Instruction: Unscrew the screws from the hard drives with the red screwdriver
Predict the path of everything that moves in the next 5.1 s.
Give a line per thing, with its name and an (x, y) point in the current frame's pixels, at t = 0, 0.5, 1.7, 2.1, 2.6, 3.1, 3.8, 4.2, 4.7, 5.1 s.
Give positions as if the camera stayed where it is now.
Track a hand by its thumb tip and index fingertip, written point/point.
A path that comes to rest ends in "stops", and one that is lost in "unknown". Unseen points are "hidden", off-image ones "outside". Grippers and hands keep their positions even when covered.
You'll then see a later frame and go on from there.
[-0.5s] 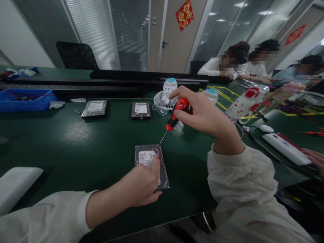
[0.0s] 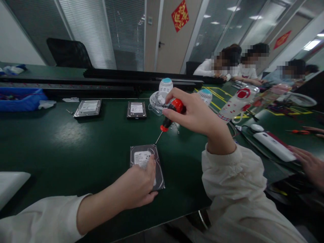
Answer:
right hand: (164, 112)/(166, 107) (165, 107)/(172, 109) (166, 110)/(168, 107) (166, 109)/(169, 107) (166, 109)/(169, 103) (171, 111)/(170, 103) (167, 108)/(173, 104) (166, 108)/(176, 107) (162, 111)/(174, 108) (162, 113)/(170, 108)

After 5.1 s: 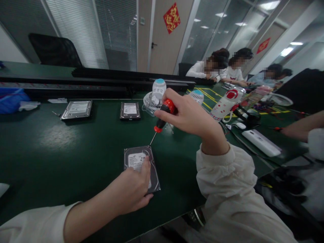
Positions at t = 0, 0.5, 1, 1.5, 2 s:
right hand: (156, 113)/(164, 109) (161, 113)/(161, 107) (161, 110)/(163, 108) (159, 111)/(159, 106) (160, 112)/(158, 104)

